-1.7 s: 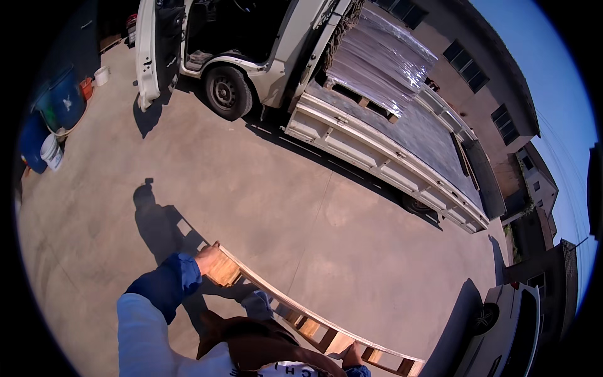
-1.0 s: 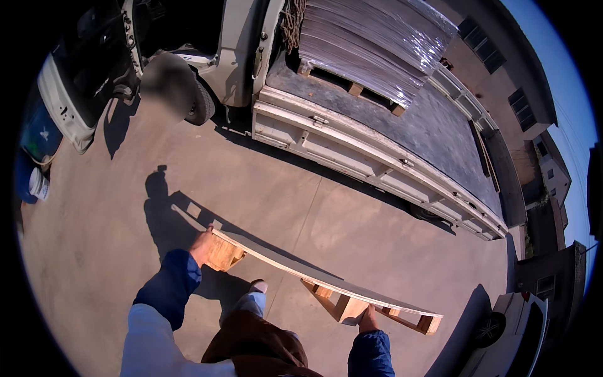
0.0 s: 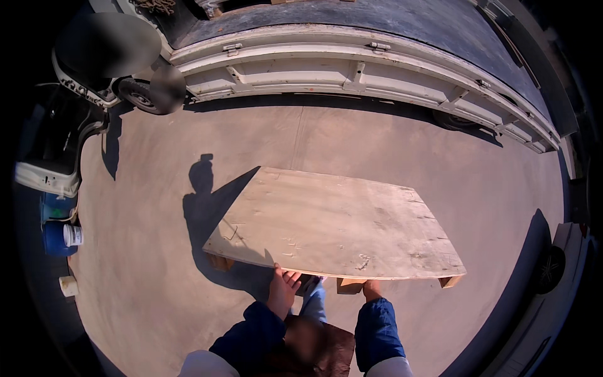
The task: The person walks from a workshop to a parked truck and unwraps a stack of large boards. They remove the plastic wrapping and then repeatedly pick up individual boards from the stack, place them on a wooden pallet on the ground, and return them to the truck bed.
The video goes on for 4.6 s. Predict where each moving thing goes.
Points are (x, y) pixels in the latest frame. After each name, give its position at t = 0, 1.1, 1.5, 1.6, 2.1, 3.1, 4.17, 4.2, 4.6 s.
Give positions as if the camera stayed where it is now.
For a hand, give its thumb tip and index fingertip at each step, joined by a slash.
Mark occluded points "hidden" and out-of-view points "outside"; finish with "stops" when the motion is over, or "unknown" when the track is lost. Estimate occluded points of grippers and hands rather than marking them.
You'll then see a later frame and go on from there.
plywood-topped wooden pallet: (334, 224) (338, 248) (338, 248) (338, 248) (338, 248) (338, 248) hidden hidden hidden
left hand: (273, 267)/(288, 268) (289, 312)/(285, 315) (227, 350)/(224, 347) (210, 335)/(208, 332) (157, 268)/(157, 261) (147, 126)/(151, 128) unknown
right hand: (375, 268)/(370, 264) (362, 370)/(363, 370) (355, 341)/(357, 339) (351, 321)/(353, 318) (271, 267)/(278, 265) (228, 109)/(233, 117) unknown

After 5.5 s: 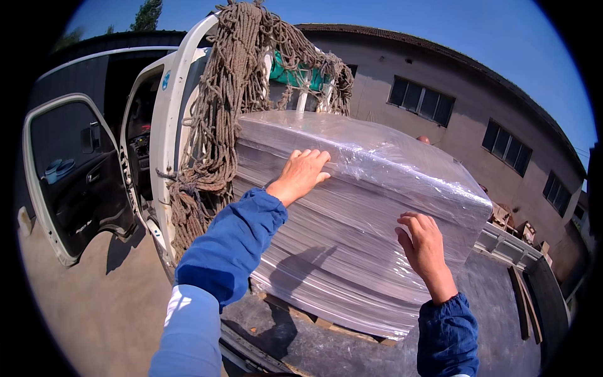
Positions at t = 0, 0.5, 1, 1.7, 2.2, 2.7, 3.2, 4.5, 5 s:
clear plastic stretch wrap: (344, 212) (345, 211) (361, 202) (361, 192) (368, 185) (385, 199) (388, 190) (368, 199) (363, 199)
left hand: (326, 174)/(324, 165) (311, 214)/(306, 212) (320, 204)/(313, 198) (325, 201)/(313, 191) (355, 172)/(356, 154) (426, 162)/(420, 165) (431, 151)/(434, 156) (408, 245)/(404, 244) (404, 222)/(404, 216)
right hand: (400, 231)/(403, 222) (373, 155)/(367, 144) (478, 151)/(474, 158) (402, 156)/(409, 159) (453, 129)/(456, 132) (458, 182)/(458, 183) (432, 177)/(441, 177) (458, 167)/(460, 169) (415, 226)/(425, 215)

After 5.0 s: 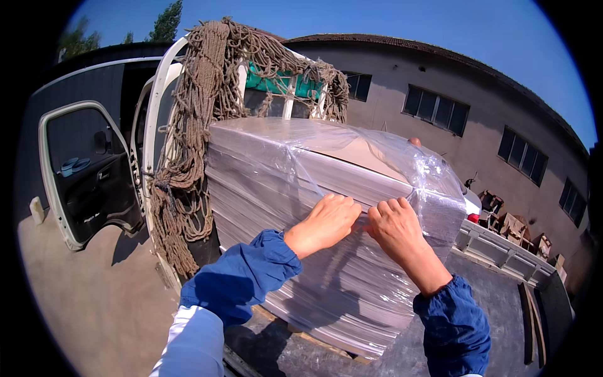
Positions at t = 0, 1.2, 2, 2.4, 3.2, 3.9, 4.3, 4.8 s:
clear plastic stretch wrap: (334, 203) (291, 174) (280, 160) (270, 125) (260, 143) (276, 120) (283, 123) (294, 111)
left hand: (352, 224)/(350, 217) (365, 241)/(362, 242) (260, 137)/(256, 131) (252, 73)/(249, 76) (229, 124)/(225, 124) (234, 107)/(227, 113) (222, 108)/(217, 113) (247, 86)/(245, 90)
right hand: (364, 230)/(377, 218) (309, 152)/(305, 146) (297, 101)/(300, 101) (292, 61)/(298, 63) (244, 93)/(242, 101) (271, 74)/(269, 81) (255, 85)/(256, 91) (300, 64)/(299, 70)

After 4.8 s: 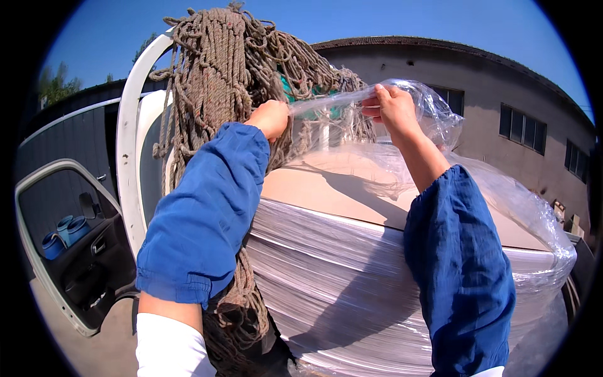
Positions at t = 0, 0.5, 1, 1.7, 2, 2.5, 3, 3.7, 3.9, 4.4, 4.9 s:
clear plastic stretch wrap: (372, 151) (404, 131) (422, 152) (513, 236) (548, 240) (550, 243) (552, 236) (545, 250) (540, 268) (486, 294) (495, 312)
left hand: (280, 114)/(276, 121) (340, 146)/(339, 129) (350, 173)/(340, 163) (523, 273)/(535, 248) (542, 276)/(554, 254) (549, 261)/(544, 264) (547, 262)/(542, 267) (546, 290)/(545, 288) (539, 301)/(538, 301) unknown
right hand: (380, 76)/(373, 85) (448, 61)/(445, 68) (511, 176)/(523, 166) (553, 205)/(551, 207) (571, 224)/(571, 224) (543, 281)/(553, 277) (559, 263)/(559, 260) (553, 285)/(558, 281) (550, 291)/(557, 289) outside/(491, 368) (531, 292)/(533, 288)

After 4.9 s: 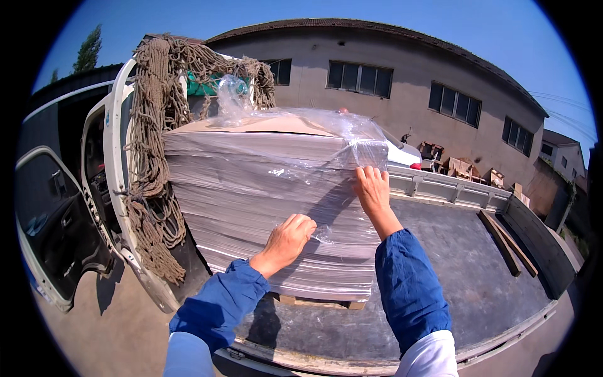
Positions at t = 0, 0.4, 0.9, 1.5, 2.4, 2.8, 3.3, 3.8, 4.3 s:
clear plastic stretch wrap: (297, 179) (311, 166) (315, 173) (306, 218) (309, 213) (314, 210) (312, 217) (296, 257) (189, 235)
left hand: (310, 233)/(313, 228) (330, 183)/(332, 173) (331, 198)/(326, 190) (310, 265)/(312, 264) (311, 246)/(311, 244) (316, 231)/(316, 228) (328, 230)/(321, 225) (286, 303)/(280, 302) (196, 315)/(192, 304)
right hand: (358, 183)/(359, 179) (361, 184)/(360, 181) (344, 194)/(340, 180) (329, 270)/(330, 271) (305, 302)/(311, 302) (337, 251)/(334, 229) (344, 228)/(352, 222) (298, 318)/(308, 320) (294, 258)/(294, 237)

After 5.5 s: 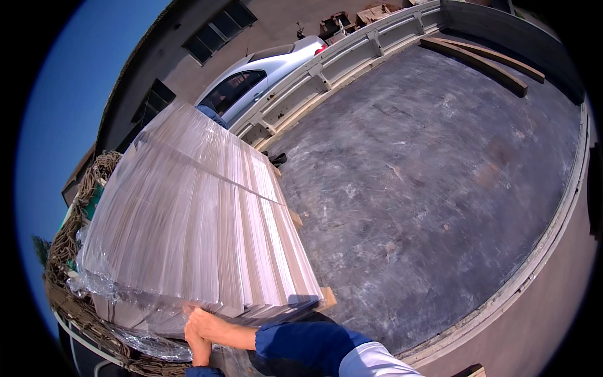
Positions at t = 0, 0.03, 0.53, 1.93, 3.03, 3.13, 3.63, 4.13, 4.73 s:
clear plastic stretch wrap: (170, 254) (168, 256) (160, 255) (88, 261) (187, 159) (202, 146) (209, 196) (215, 200) (217, 197)
left hand: (207, 324)/(201, 319) (208, 325)/(202, 320) (220, 324)/(214, 321) (142, 318)/(126, 308) (93, 294)/(91, 279) (91, 290)/(89, 273) (87, 297)/(84, 281) (94, 320)/(96, 313) (91, 318)/(93, 312)
right hand: (199, 328)/(195, 319) (199, 328)/(195, 320) (214, 320)/(216, 317) (117, 274)/(113, 273) (203, 123)/(213, 122) (228, 127)/(240, 127) (239, 247)/(247, 244) (234, 241)/(247, 247) (242, 218)/(253, 221)

